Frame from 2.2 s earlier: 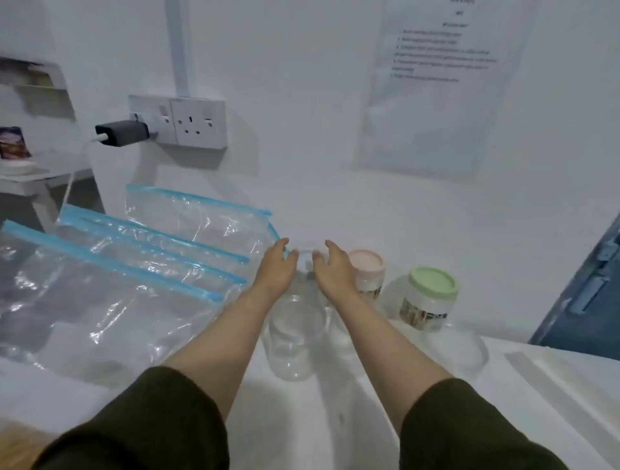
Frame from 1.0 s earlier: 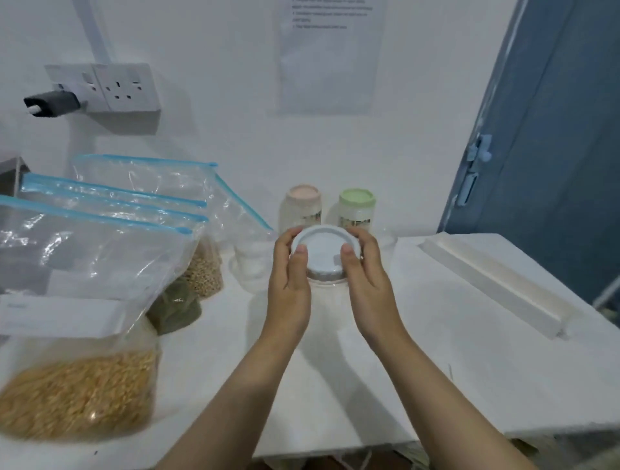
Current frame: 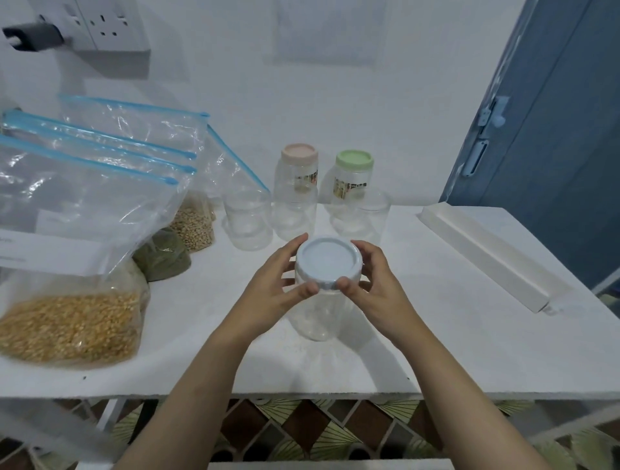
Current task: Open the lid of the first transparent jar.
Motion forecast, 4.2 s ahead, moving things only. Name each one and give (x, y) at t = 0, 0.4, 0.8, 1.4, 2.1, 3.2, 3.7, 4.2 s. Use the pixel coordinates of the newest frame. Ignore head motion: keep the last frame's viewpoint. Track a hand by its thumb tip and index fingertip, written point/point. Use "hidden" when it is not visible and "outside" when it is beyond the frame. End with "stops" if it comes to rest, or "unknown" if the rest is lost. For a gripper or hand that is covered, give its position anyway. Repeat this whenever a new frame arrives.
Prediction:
clear plastic jar: (323, 302) (323, 305) (325, 305) (326, 304) (326, 304) (329, 298) (349, 285) (350, 294)
pale blue jar lid: (329, 261) (330, 262) (332, 263) (332, 262) (335, 263) (363, 238) (409, 288) (407, 291)
left hand: (325, 281)/(308, 234) (330, 291)/(308, 238) (327, 291)/(307, 242) (326, 290)/(308, 246) (323, 290)/(314, 247) (329, 283)/(318, 237) (354, 277)/(334, 240) (300, 245)/(284, 215)
right hand: (337, 275)/(347, 241) (348, 267)/(343, 241) (347, 272)/(350, 241) (372, 257)/(364, 246) (342, 282)/(353, 234) (367, 260)/(374, 215) (401, 294)/(425, 282) (413, 246)/(403, 232)

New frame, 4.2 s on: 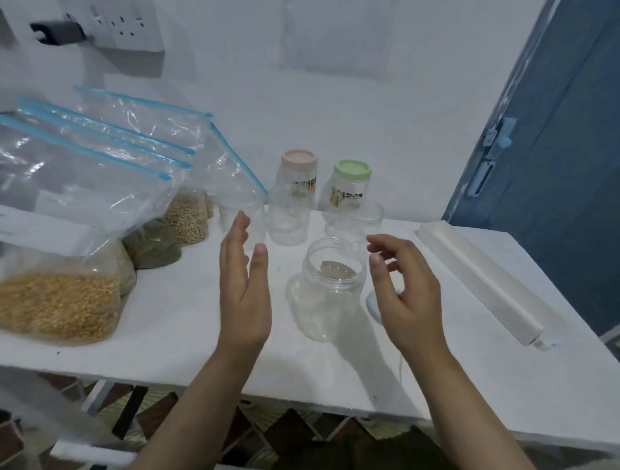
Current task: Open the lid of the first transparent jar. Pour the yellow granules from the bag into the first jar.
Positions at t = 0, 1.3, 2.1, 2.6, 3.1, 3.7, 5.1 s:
zip bag of yellow corn kernels: (66, 237) (37, 229) (208, 247) (188, 257) (200, 256) (212, 257) (199, 257)
left hand: (260, 243)/(245, 212) outside (154, 226)/(116, 190) (207, 196)/(208, 161) (257, 165)/(262, 157) (205, 161)/(208, 158) (145, 199)/(107, 154)
right hand: (375, 255)/(368, 240) (80, 209)/(120, 170) (253, 221)/(287, 171) (253, 175)/(249, 152) (276, 178)/(278, 161) (311, 164)/(304, 169) (211, 169)/(180, 129)

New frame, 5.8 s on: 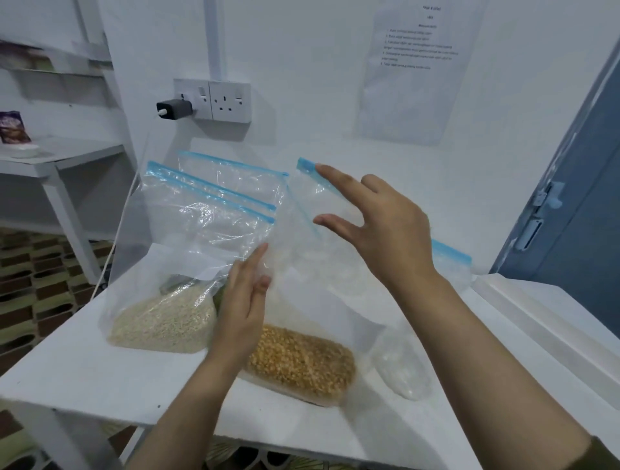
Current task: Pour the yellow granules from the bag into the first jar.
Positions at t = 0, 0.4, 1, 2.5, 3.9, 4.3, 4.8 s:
zip bag of yellow corn kernels: (334, 296) (292, 303) (297, 308) (310, 308) (351, 213) (355, 210) (371, 210)
left hand: (266, 274)/(270, 243) (244, 256)/(249, 218) (230, 255)/(234, 229) (249, 271)/(217, 253) (292, 135)/(245, 105) (301, 125)/(256, 91) (325, 124)/(282, 87)
right hand: (315, 213)/(324, 163) (297, 218)/(318, 173) (339, 245)/(358, 204) (368, 262)/(383, 232) (443, 178)/(474, 150) (449, 182)/(480, 157) (468, 196)/(505, 174)

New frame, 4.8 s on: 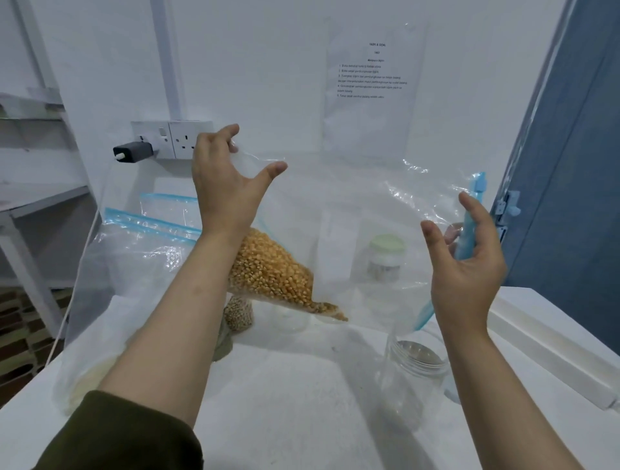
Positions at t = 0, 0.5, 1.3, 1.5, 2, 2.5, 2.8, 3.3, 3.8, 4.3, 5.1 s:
zip bag of yellow corn kernels: (339, 242) (348, 244) (354, 237) (354, 237) (358, 238) (361, 231) stops
left hand: (284, 161)/(237, 128) (295, 152)/(249, 120) (304, 135)/(256, 98) (306, 131)/(257, 92) (310, 132)/(260, 91) (316, 123)/(267, 78) (321, 122)/(272, 77) (330, 117)/(281, 70) (335, 116)/(286, 69) (334, 107)/(284, 59) (338, 106)/(289, 59)
right hand: (430, 222)/(461, 196) (443, 230)/(477, 201) (456, 226)/(495, 197) (455, 228)/(494, 199) (460, 230)/(502, 200) (467, 229)/(509, 200) (468, 232)/(509, 204) (465, 239)/(507, 211) (469, 242)/(511, 213) (470, 234)/(513, 203) (468, 236)/(510, 207)

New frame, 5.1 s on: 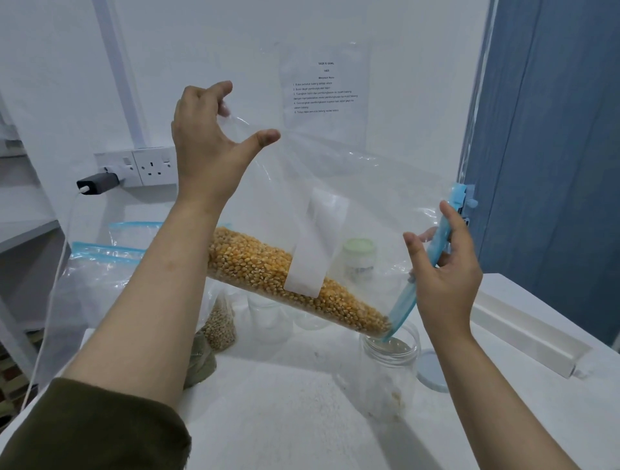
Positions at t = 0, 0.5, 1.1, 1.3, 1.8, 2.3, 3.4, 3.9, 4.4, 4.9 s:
left hand: (280, 128)/(232, 90) (279, 128)/(231, 89) (279, 129)/(233, 91) (279, 130)/(234, 94) (280, 132)/(237, 96) (281, 132)/(240, 96) (288, 133)/(247, 94) (288, 134)/(247, 95) (291, 134)/(248, 95) (293, 133)/(250, 94)
right hand: (412, 233)/(445, 204) (410, 235)/(442, 205) (410, 236)/(441, 206) (408, 237)/(439, 206) (408, 237)/(440, 208) (409, 241)/(441, 211) (411, 246)/(444, 217) (411, 248)/(446, 218) stops

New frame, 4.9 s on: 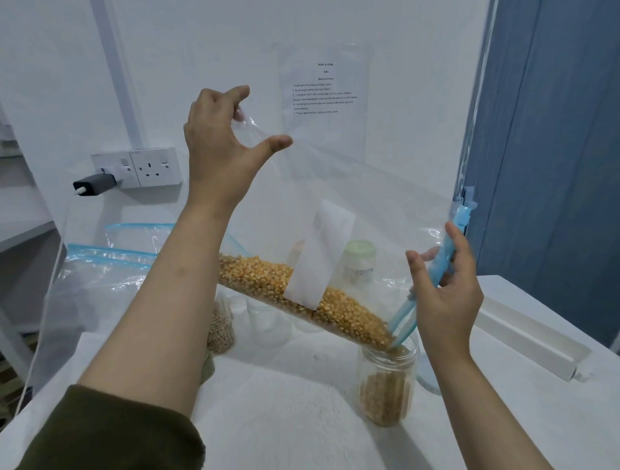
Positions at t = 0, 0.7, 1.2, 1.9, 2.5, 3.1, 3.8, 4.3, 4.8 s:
left hand: (293, 134)/(249, 94) (291, 134)/(249, 94) (293, 132)/(251, 92) (293, 132)/(252, 92) (296, 132)/(255, 92) (296, 135)/(256, 94) (300, 133)/(259, 92) (303, 131)/(262, 90) (303, 132)/(264, 90)

